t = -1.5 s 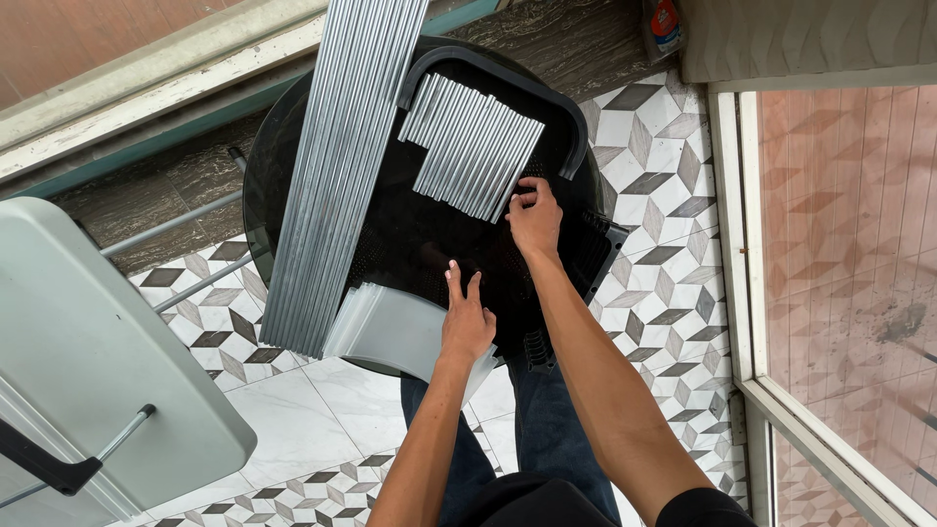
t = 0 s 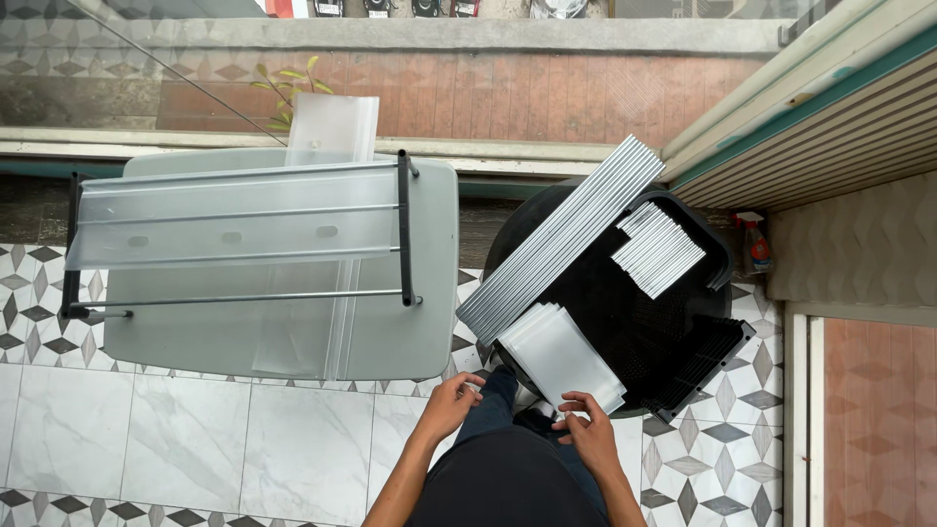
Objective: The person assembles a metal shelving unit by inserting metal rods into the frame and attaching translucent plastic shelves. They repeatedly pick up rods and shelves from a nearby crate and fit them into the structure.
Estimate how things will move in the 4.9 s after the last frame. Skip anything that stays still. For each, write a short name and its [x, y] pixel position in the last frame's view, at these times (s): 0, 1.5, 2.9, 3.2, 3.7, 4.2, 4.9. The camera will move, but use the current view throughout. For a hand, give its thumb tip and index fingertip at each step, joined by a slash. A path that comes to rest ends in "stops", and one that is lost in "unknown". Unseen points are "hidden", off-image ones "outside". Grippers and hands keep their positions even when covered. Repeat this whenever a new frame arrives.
metal rack frame with black ends and translucent shelf: [242, 234] [242, 234] [159, 252] [162, 256] [169, 248] [171, 248] [172, 229]
short metal rod: [411, 167] [411, 167] [371, 307] [373, 299] [375, 297] [376, 298] [349, 321]
short metal rod: [414, 300] [414, 300] [365, 308] [374, 310] [374, 312] [375, 312] [377, 296]
left hand: [470, 392]/[482, 383] [234, 346]/[236, 323] [329, 273]/[345, 257] [376, 279]/[389, 274] [377, 280]/[389, 272] [382, 282]/[392, 274] [386, 239]/[398, 234]
right hand: [570, 412]/[565, 395] [410, 314]/[437, 290] [387, 295]/[369, 303] [386, 294]/[378, 320] [379, 294]/[379, 325] [379, 295]/[378, 324] [366, 319]/[363, 348]

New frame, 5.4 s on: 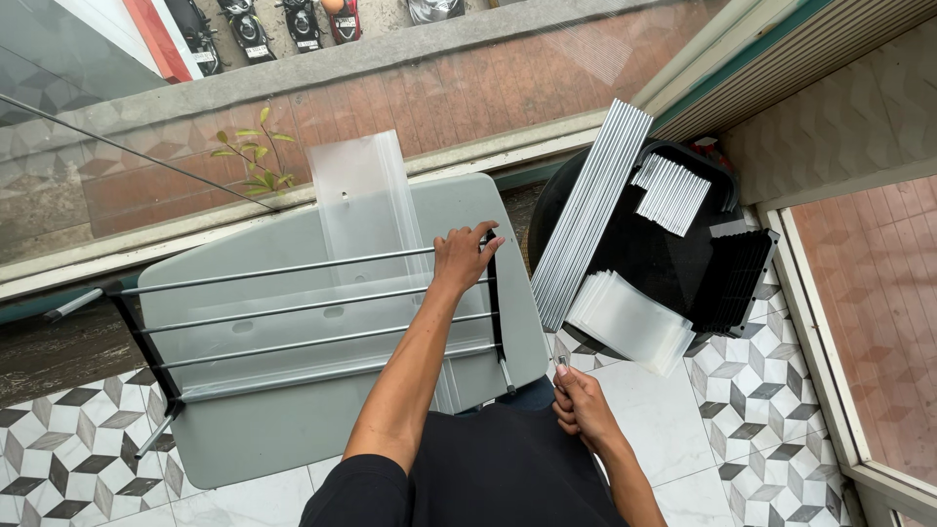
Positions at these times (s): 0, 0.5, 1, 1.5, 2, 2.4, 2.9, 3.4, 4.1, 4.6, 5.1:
short metal rod: [562, 369] [578, 355] [555, 344] [543, 396] [621, 390] [653, 333] [593, 258] [590, 218] [587, 208] [585, 216] [592, 225]
small black plastic connector: hidden hidden hidden hidden hidden [692, 341] [656, 312] [631, 292] stops
left hand: [503, 240]/[494, 227] [483, 217]/[480, 211] [506, 364]/[514, 350] [545, 397]/[542, 380] [638, 373]/[630, 365] [660, 313]/[652, 310] [611, 245]/[603, 240] [603, 217]/[601, 203] [602, 213]/[598, 203] [604, 211]/[600, 201] [612, 216]/[606, 207]
right hand: [562, 365]/[563, 393] [577, 348]/[575, 375] [557, 350]/[536, 332] [551, 423]/[542, 372] [629, 407]/[620, 371] [681, 339]/[666, 328] [630, 290]/[626, 277] [629, 297]/[631, 285] stops

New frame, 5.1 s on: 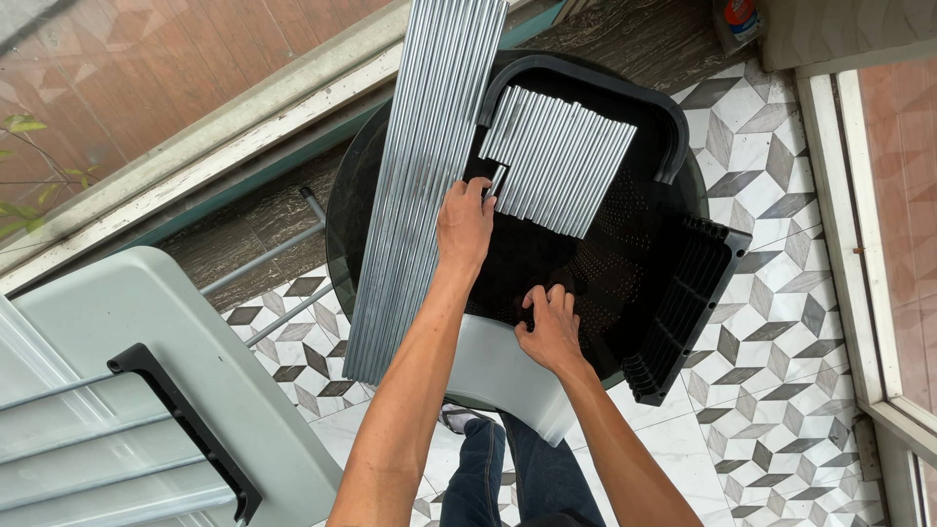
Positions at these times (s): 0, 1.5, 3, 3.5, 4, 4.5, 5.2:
metal rack frame with black ends and translucent shelf: [95, 446] [95, 446] [35, 444] [30, 459] outside outside outside
short metal rod: [495, 183] [495, 218] stops
short metal rod: outside outside outside [286, 509] outside outside outside
small black plastic connector: [526, 318] [409, 485] hidden hidden hidden hidden hidden
left hand: [490, 201]/[482, 184] outside [292, 455]/[311, 457] [275, 457]/[292, 467] [256, 481]/[287, 473] outside outside
right hand: [521, 330]/[528, 307] [426, 497]/[423, 480] [278, 523]/[269, 523] [304, 472]/[297, 497] [280, 484]/[273, 514] outside outside

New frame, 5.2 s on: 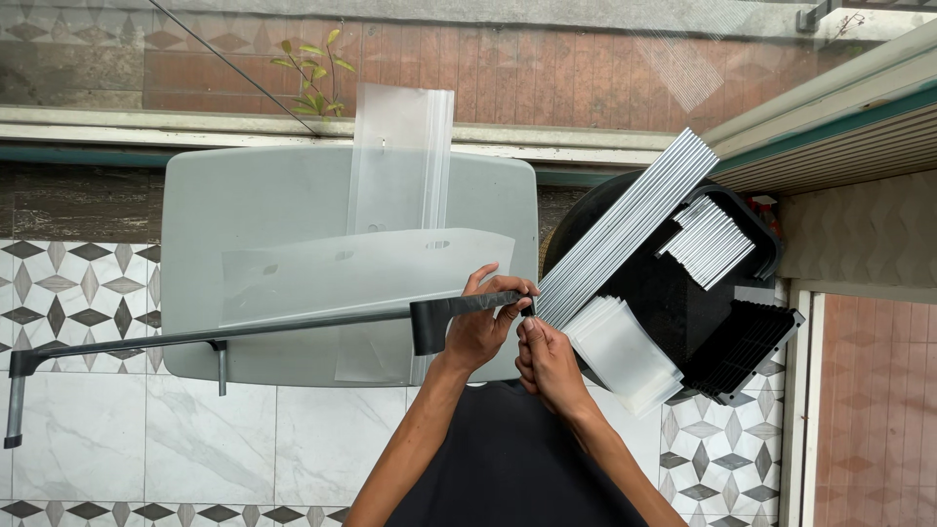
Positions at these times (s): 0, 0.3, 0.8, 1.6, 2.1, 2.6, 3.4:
metal rack frame with black ends and translucent shelf: [271, 325] [277, 301] [296, 291] [360, 264] [351, 265] stops
short metal rod: [530, 324] [536, 327] [543, 329] [540, 356] [551, 358] [552, 367] [564, 345]
left hand: [530, 299]/[526, 290] [536, 301]/[532, 291] [545, 295]/[540, 290] [530, 294]/[521, 300] [518, 301]/[500, 288] [540, 333]/[542, 328] [567, 340]/[566, 343]
right hand: [532, 319]/[527, 344] [545, 316]/[544, 342] [552, 318]/[549, 342] [541, 358]/[546, 385] [553, 357]/[545, 380] [548, 375]/[549, 355] [590, 387]/[590, 376]

